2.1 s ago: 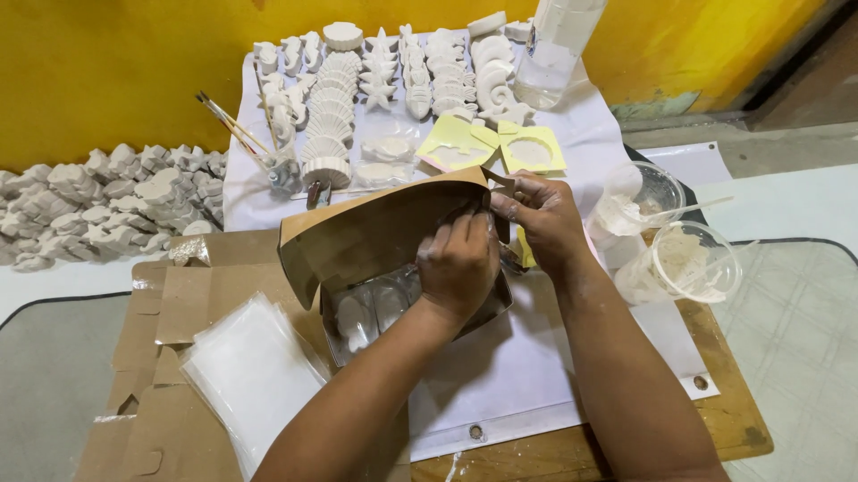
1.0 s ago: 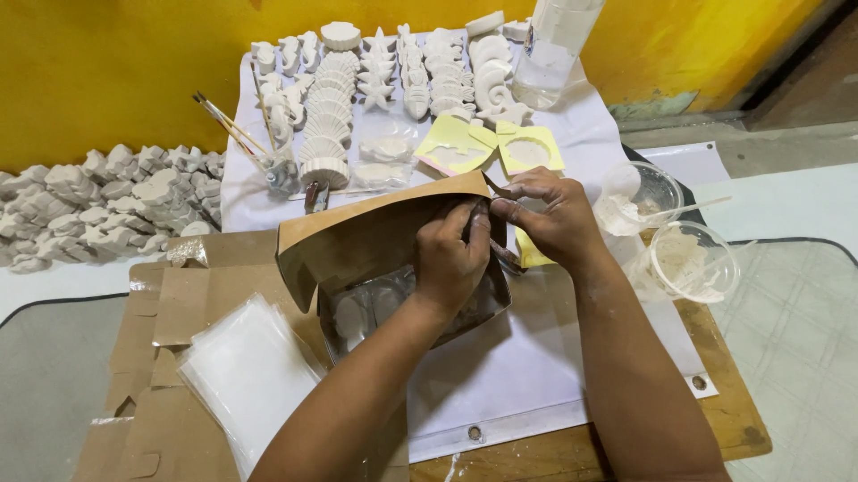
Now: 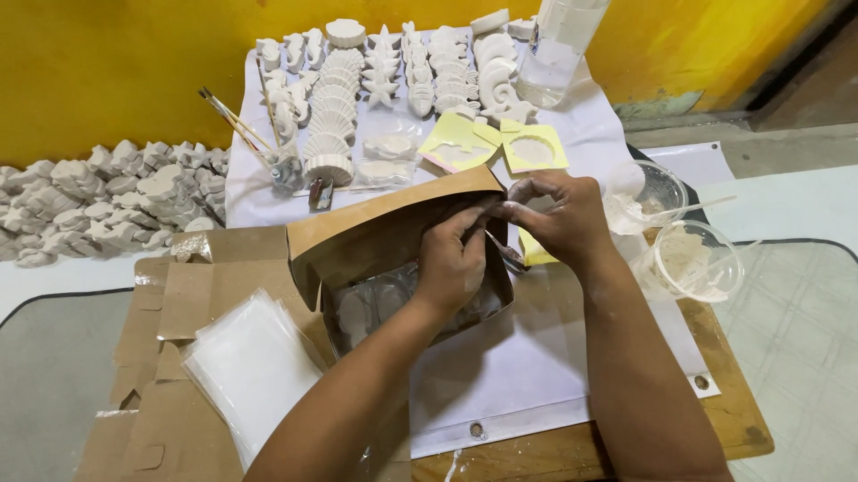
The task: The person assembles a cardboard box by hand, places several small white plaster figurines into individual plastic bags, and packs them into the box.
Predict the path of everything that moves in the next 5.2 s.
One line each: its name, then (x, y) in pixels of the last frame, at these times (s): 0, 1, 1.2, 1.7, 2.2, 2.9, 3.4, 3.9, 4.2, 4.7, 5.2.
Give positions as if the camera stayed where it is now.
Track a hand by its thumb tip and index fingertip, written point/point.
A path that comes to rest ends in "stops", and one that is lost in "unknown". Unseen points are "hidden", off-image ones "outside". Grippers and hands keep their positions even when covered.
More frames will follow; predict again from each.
brown cardboard box: (398, 265) (402, 265) (413, 270) (416, 288) (418, 300) (416, 299) (418, 298) (410, 279) (409, 262) (424, 250) (428, 239)
left hand: (485, 220)/(498, 205) (277, 230)/(286, 224) (298, 263)/(325, 250) (324, 328)/(342, 258) (335, 361)/(357, 286) (360, 319)/(307, 297) (376, 318)/(349, 309) (345, 292)/(341, 280) (332, 273)/(332, 261) (345, 265)/(348, 262) (363, 267)/(357, 261)
right hand: (498, 209)/(506, 202) (505, 240)/(503, 245) (505, 244)/(505, 244) (485, 263)/(476, 234) (510, 332)/(479, 241) (477, 293)/(502, 276) (458, 301)/(495, 291) (461, 284)/(494, 273) (458, 260)/(485, 245) (487, 244)/(513, 211) (512, 234)/(518, 221)

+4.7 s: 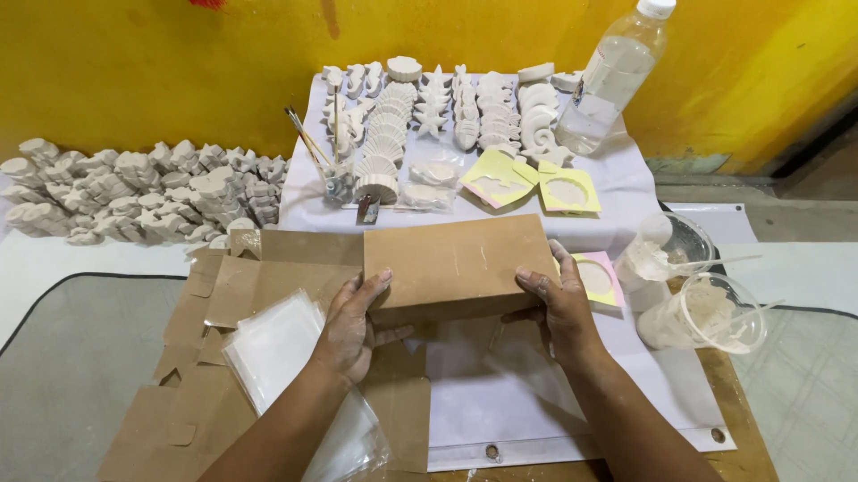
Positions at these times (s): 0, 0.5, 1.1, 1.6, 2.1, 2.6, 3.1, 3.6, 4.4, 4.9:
brown cardboard box: (461, 270) (467, 260) (495, 275) (476, 310) (452, 275) (453, 278) (461, 283) (452, 273) (453, 264) (450, 263)
left hand: (390, 275)/(389, 273) (407, 278)/(398, 273) (398, 281)/(415, 284) (483, 286)/(482, 296) (443, 256)/(442, 263) (445, 262)/(450, 267) (455, 267)/(464, 271) (441, 260)/(440, 259) (452, 268)/(442, 257) (445, 266)/(435, 256)
right hand: (521, 271)/(545, 244) (546, 265)/(549, 254) (525, 270)/(521, 258) (501, 273)/(507, 276) (472, 305)/(490, 264) (475, 299)/(489, 267) (477, 293)/(494, 255) (467, 305)/(483, 259) (454, 290)/(484, 245) (503, 233)/(532, 210)

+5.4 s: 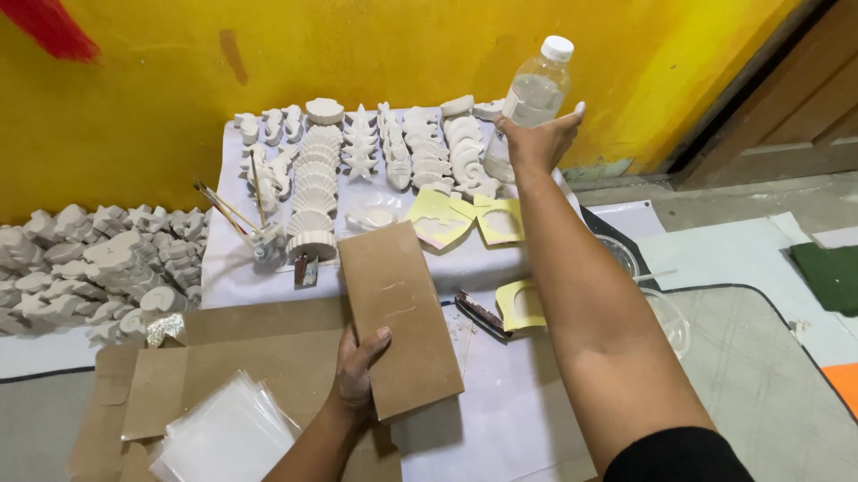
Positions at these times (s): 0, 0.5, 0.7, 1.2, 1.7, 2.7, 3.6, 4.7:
clear plastic water bottle: (530, 110) (528, 104) (532, 86) (519, 77) (509, 73) (502, 71) stops
right hand: (499, 113)/(585, 105) (505, 89)/(573, 74) (510, 70)/(579, 52) (497, 65)/(556, 41) (488, 63)/(545, 41) (480, 74)/(532, 43) (510, 80)/(565, 45) (517, 218)/(509, 234)

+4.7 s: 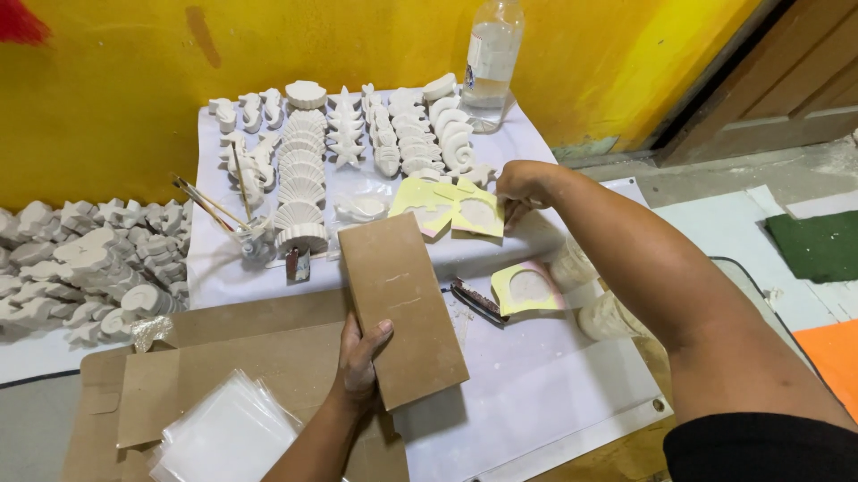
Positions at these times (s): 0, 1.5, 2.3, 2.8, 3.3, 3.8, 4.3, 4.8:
brown cardboard box: (402, 309) (392, 300) (540, 140) (529, 158) (528, 164) (526, 166) stops
left hand: (386, 325)/(386, 301) (378, 329)/(378, 310) (352, 327)/(364, 280) (353, 326)/(365, 281) (354, 327)/(365, 280) (355, 325)/(367, 279) (359, 329)/(368, 280) (379, 341)/(384, 288)
right hand: (509, 199)/(502, 215) (378, 314)/(415, 273) (544, 109)/(549, 136) (530, 132)/(546, 148) (537, 140)/(546, 159) (537, 143)/(544, 158) (530, 136)/(548, 130) (520, 136)/(523, 127)

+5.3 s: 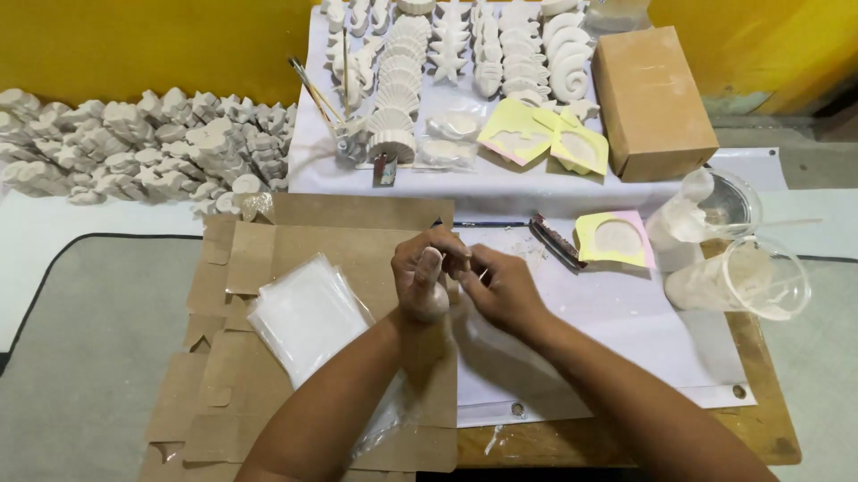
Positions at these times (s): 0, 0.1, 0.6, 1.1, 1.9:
stack of clear plastic bags: (322, 341) (322, 341) (342, 362) (333, 371) (404, 303)
left hand: (433, 248)/(471, 254) (430, 240)/(468, 252) (355, 175)/(392, 193) (322, 184)/(343, 199) (386, 231)/(367, 219)
right hand: (459, 271)/(455, 264) (438, 315)/(440, 314) (346, 368)/(362, 325) (341, 369)/(349, 335) (405, 298)/(434, 254)

